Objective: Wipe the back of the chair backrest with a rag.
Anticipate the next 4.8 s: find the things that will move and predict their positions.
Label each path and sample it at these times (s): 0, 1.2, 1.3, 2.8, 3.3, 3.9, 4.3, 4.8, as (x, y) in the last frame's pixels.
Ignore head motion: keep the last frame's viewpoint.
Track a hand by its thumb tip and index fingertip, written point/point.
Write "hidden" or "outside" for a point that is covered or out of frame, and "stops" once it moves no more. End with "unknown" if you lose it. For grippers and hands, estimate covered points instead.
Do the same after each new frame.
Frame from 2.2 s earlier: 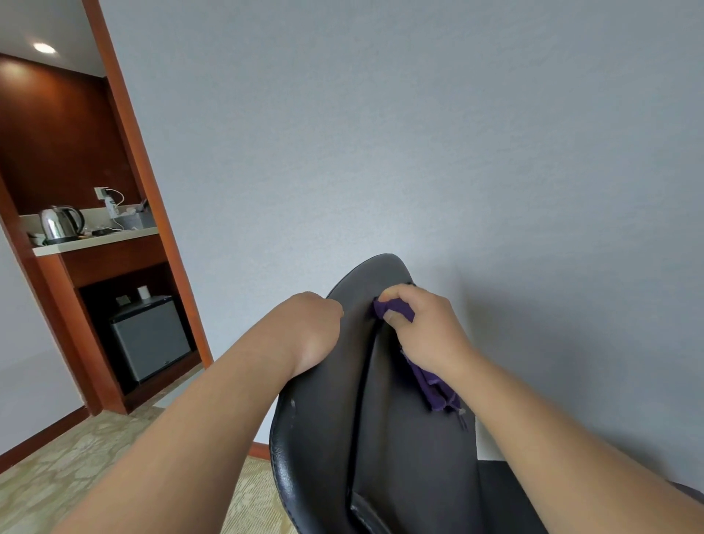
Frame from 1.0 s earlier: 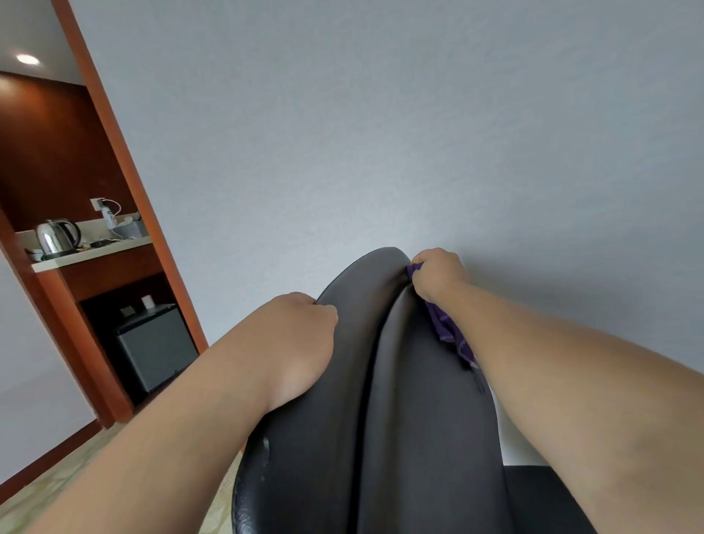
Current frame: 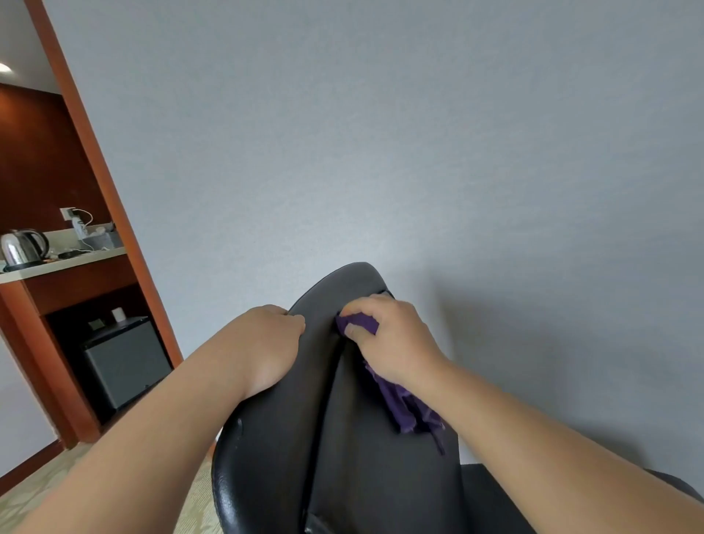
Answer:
purple rag: (391, 391) (393, 370) (394, 389) outside hidden hidden hidden outside
black leather office chair: (363, 440) (384, 486) (384, 499) hidden hidden hidden hidden hidden
right hand: (348, 325)/(340, 315) (352, 317)/(341, 311) (345, 329)/(334, 320) outside unknown

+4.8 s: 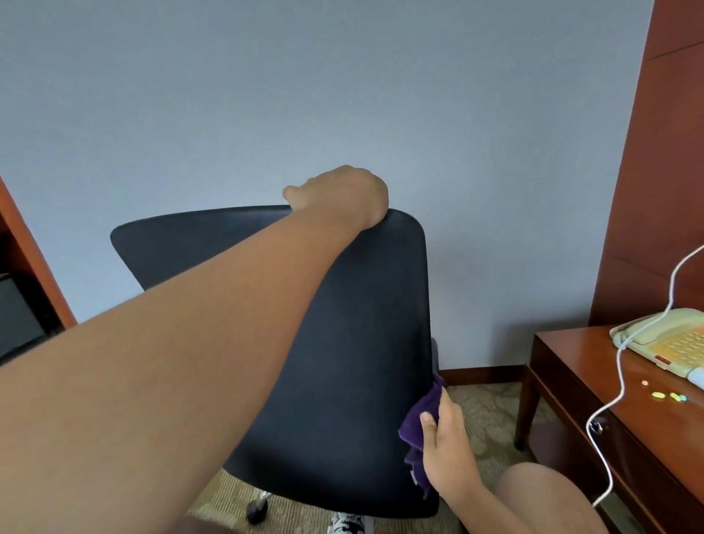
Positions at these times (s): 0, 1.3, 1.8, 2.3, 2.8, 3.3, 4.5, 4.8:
purple rag: (416, 427) (347, 245) (431, 236) (304, 267) (382, 234) (337, 284) (467, 233) (462, 225)
black leather office chair: (336, 369) (323, 358) (329, 352) (336, 350) (335, 352) (363, 362) (430, 291) (430, 286)
left hand: (349, 207)/(355, 217) (266, 206)/(270, 211) (220, 196)/(205, 243) (227, 207)/(215, 235) (240, 227)/(263, 264) (353, 282)/(374, 319) (438, 295)/(435, 279) (443, 299)/(440, 280)
right hand: (428, 411)/(436, 382) (323, 215)/(327, 188) (414, 227)/(402, 180) (251, 269)/(272, 224) (354, 236)/(340, 201) (307, 261)/(309, 247) (454, 162)/(489, 155) (476, 196)/(500, 173)

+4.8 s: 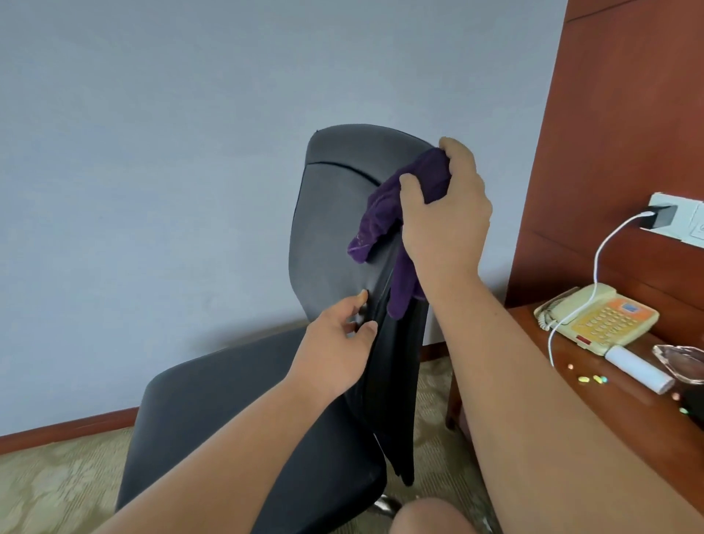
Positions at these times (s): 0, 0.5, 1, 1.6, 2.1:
purple rag: (394, 218) (394, 224) (392, 268) (384, 325) (394, 461)
black leather office chair: (354, 297) (352, 293) (346, 289) (344, 290) (338, 325)
left hand: (371, 319)/(368, 291) (364, 327)/(367, 291) (372, 330)/(367, 281) (349, 359)/(383, 324) (270, 441)/(287, 393)
right hand: (411, 175)/(442, 141) (421, 197)/(460, 157) (412, 221)/(422, 191) (399, 331)/(429, 299) (407, 438)/(442, 396)

